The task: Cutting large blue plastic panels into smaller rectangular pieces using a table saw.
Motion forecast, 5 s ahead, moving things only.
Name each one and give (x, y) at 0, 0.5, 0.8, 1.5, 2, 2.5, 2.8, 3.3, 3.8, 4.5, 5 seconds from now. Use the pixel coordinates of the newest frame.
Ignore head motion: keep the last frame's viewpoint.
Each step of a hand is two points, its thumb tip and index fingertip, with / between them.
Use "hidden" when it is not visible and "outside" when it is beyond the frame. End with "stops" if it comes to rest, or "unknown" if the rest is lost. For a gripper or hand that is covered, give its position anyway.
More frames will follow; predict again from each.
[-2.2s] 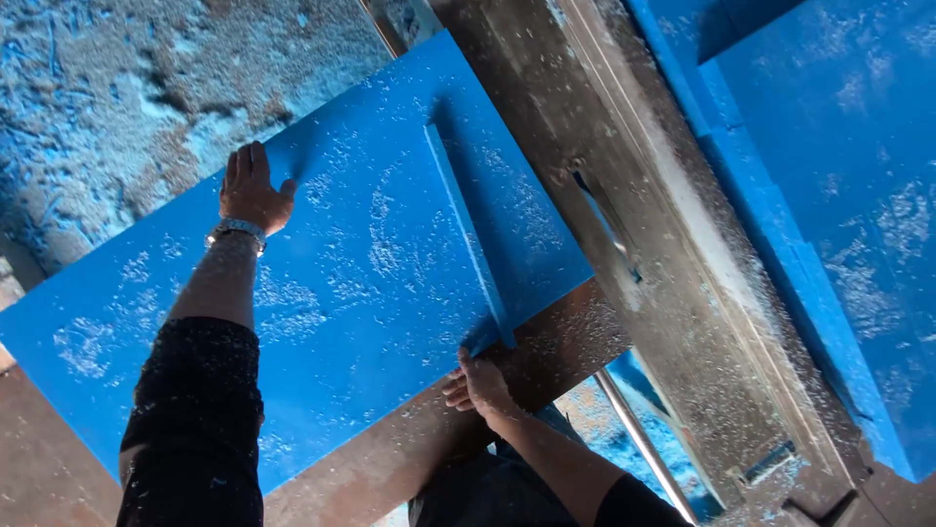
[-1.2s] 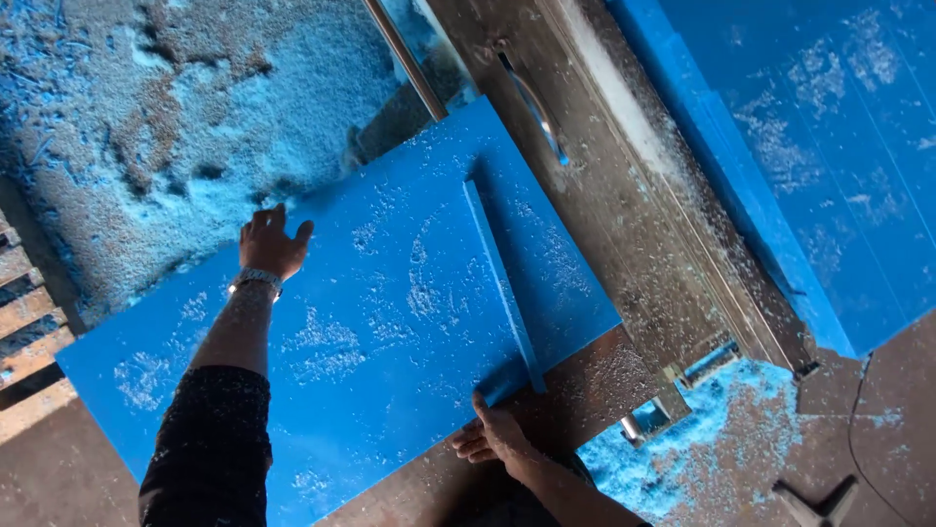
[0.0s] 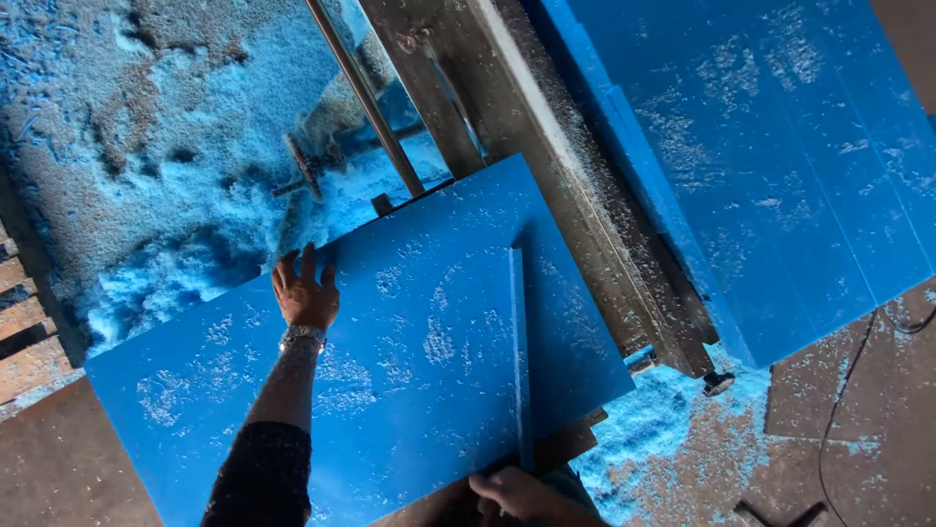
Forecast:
large blue plastic panel: (366, 373) (340, 346) (334, 337) (324, 316) (393, 296) (421, 303) (399, 337) (400, 348) (397, 346) (379, 283) (346, 274)
thin blue push stick: (521, 359) (521, 359) (521, 359) (521, 359) (521, 359) (521, 359) (521, 359) (521, 359) (521, 359) (558, 370) (675, 421)
brown metal sliding saw table: (66, 468) (89, 496) stops
left hand: (330, 266)/(311, 244) (421, 393)/(397, 365) (420, 382)/(399, 357) (358, 403)/(341, 389) (259, 398)/(224, 394) (229, 375)/(187, 398) (227, 417)/(204, 428) (223, 429)/(200, 439) (241, 433)/(191, 456) (468, 359)/(447, 321) (456, 353)/(416, 310)
right hand: (473, 481)/(486, 516) (511, 172)/(529, 152) (580, 334)/(594, 306) (538, 175)/(537, 186) (622, 357)/(614, 367) (598, 341)/(598, 361) (595, 350)/(588, 376) (598, 357)/(584, 390) (599, 347)/(605, 380) (611, 380)/(614, 381) (698, 446)/(712, 449)

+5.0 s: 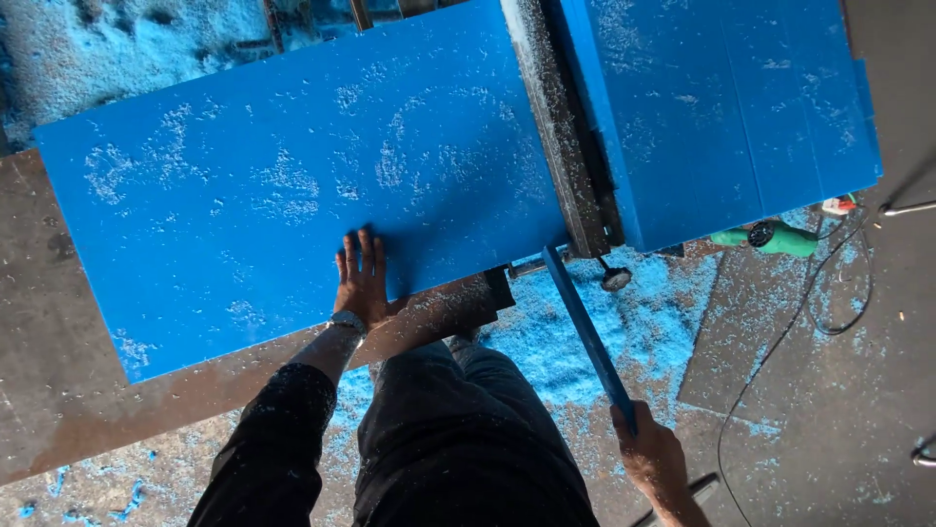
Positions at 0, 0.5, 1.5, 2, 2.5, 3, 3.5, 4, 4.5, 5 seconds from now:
large blue plastic panel: (314, 187) (309, 184) (315, 184) (310, 179) (303, 170) (294, 147) (273, 92) (247, 32) outside outside
thin blue push stick: (591, 340) (602, 334) (592, 341) (591, 335) (588, 325) (585, 300) (569, 229) (528, 177) (509, 123) (483, 51)
brown metal sliding saw table: (58, 337) (58, 337) outside outside outside outside outside outside outside outside
left hand: (408, 294)/(377, 240) (410, 293)/(377, 238) (401, 292)/(374, 236) (398, 291)/(373, 233) (393, 285)/(365, 227) (390, 265)/(361, 205) (376, 224)/(342, 162) (347, 178)/(315, 110) (335, 131)/(303, 62) (309, 80)/outside
right hand: (615, 417)/(627, 424) (619, 412)/(634, 420) (610, 420)/(623, 419) (611, 413)/(623, 418) (609, 401)/(622, 408) (607, 379)/(618, 389) (595, 325)/(611, 340) (559, 282)/(577, 289) (544, 234)/(559, 245) (516, 172)/(532, 180)

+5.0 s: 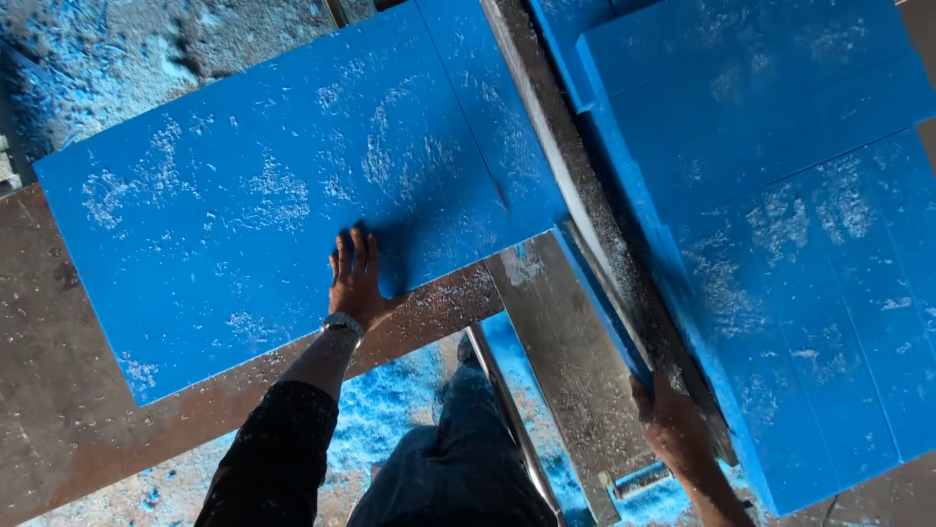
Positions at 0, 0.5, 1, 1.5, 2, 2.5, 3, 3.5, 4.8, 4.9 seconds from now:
large blue plastic panel: (310, 186) (261, 164) (234, 135) (208, 117) (194, 100) (181, 111) (193, 87) (200, 86) (223, 156) (226, 175)
thin blue push stick: (605, 307) (579, 249) (542, 156) (342, 75) (321, 63) stops
narrow rectangular blue plastic piece: hidden (469, 59) outside outside outside outside outside outside (690, 9) (690, 9)
brown metal sliding saw table: (61, 359) (44, 311) (7, 263) (370, 211) (370, 211) (370, 211) (370, 211) (370, 211) outside outside
left hand: (407, 297)/(370, 236) (393, 261)/(355, 203) (370, 232)/(333, 175) (339, 163)/(301, 91) (322, 147)/(294, 58) (328, 167)/(289, 83) (323, 156)/(290, 66) (325, 159)/(291, 70) (346, 207)/(319, 125) (352, 223)/(325, 142)
right hand: (638, 390)/(653, 393) (613, 326)/(632, 331) (568, 233)/(592, 246) (369, 141)/(393, 123) outside outside outside outside (357, 264)/(362, 252) (371, 276)/(376, 274)

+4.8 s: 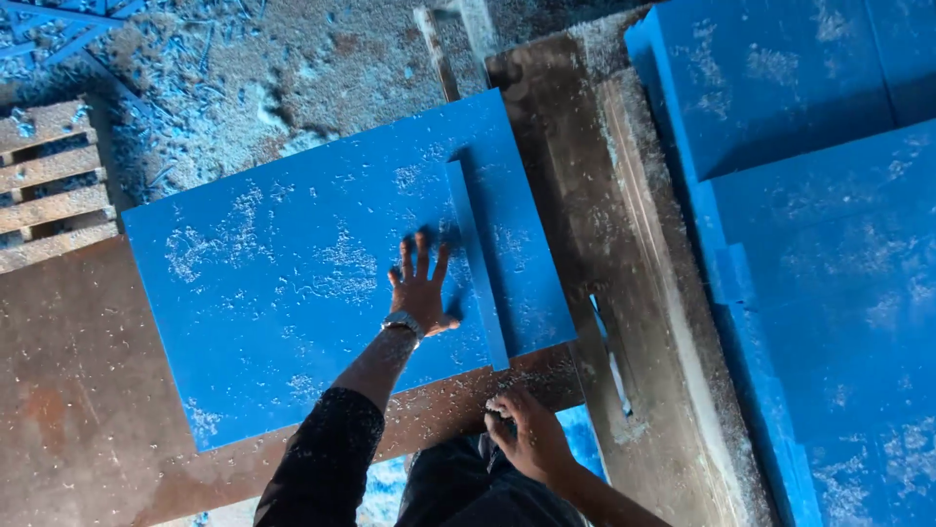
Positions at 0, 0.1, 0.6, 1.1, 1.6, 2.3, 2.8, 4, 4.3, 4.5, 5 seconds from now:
large blue plastic panel: (351, 271) (353, 291) (416, 373) (466, 467) outside outside outside outside outside outside outside
brown metal sliding saw table: (95, 388) (100, 414) (195, 523) outside outside outside stops
left hand: (457, 323)/(444, 246) (462, 340)/(448, 263) (531, 416)/(517, 341) (584, 503)/(570, 433) outside outside outside outside outside outside outside
right hand: (489, 422)/(493, 409) (496, 429)/(499, 423) (600, 510)/(609, 524) outside outside outside outside outside outside outside/(761, 516) outside

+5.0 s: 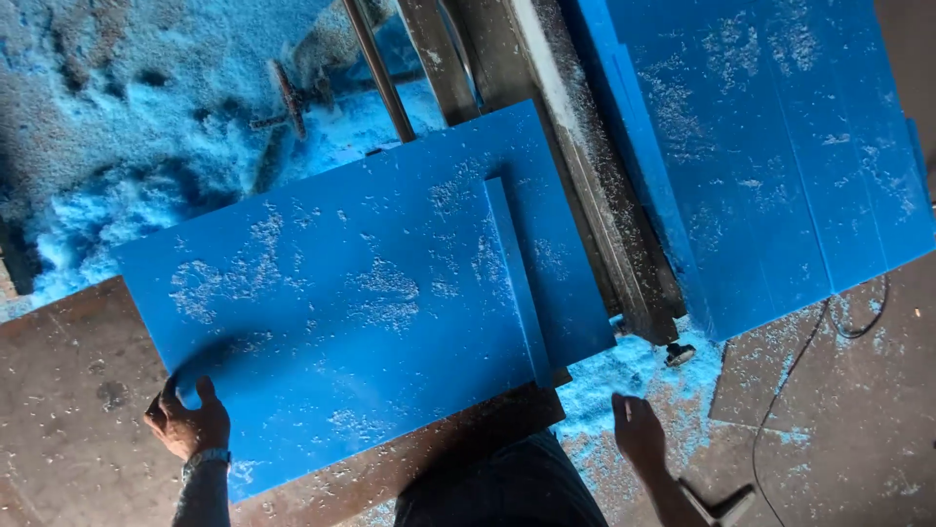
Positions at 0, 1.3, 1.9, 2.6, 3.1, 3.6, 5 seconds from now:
large blue plastic panel: (373, 300) (429, 284) (387, 243) (370, 236) (382, 248) (376, 257) (373, 257)
thin blue push stick: (518, 283) (559, 266) (581, 319) (639, 381) (639, 388) (636, 391) hidden
left hand: (203, 382)/(173, 378) (300, 325)/(248, 332) (447, 346)/(415, 298) (442, 353)/(402, 301) (443, 358)/(409, 307) (436, 373)/(405, 314) (336, 326)/(306, 303)
right hand: (617, 400)/(620, 402) (565, 335)/(589, 335) (603, 401)/(604, 404) (674, 464)/(693, 475) (669, 467)/(688, 475) (665, 468)/(681, 468) unknown

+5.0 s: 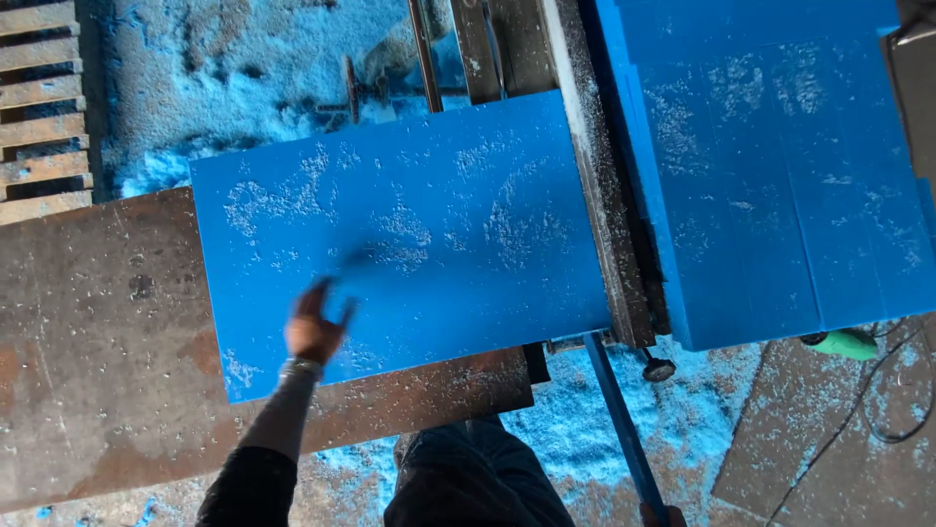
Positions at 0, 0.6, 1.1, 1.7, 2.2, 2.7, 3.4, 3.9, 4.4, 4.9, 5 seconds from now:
large blue plastic panel: (402, 244) (408, 286) (405, 243) (403, 243) (407, 240) (404, 238) (400, 230) (390, 213) (382, 176) (377, 133) (378, 121)
thin blue push stick: hidden hidden (642, 433) (642, 422) (639, 419) (637, 419) (637, 405) (630, 389) (624, 352) (604, 318) (604, 309)
brown metal sliding saw table: (117, 351) (117, 351) (117, 351) (117, 351) (121, 362) (117, 357) (113, 350) (107, 332) (118, 297) (110, 239) (110, 223)
left hand: (358, 301)/(336, 276) (225, 290)/(222, 291) (451, 355)/(420, 295) (422, 368)/(389, 308) (421, 363)/(392, 304) (418, 360)/(391, 300) (409, 353)/(387, 291) (403, 336)/(379, 272) (395, 307)/(365, 241) (381, 264)/(356, 198) (382, 255)/(357, 187)

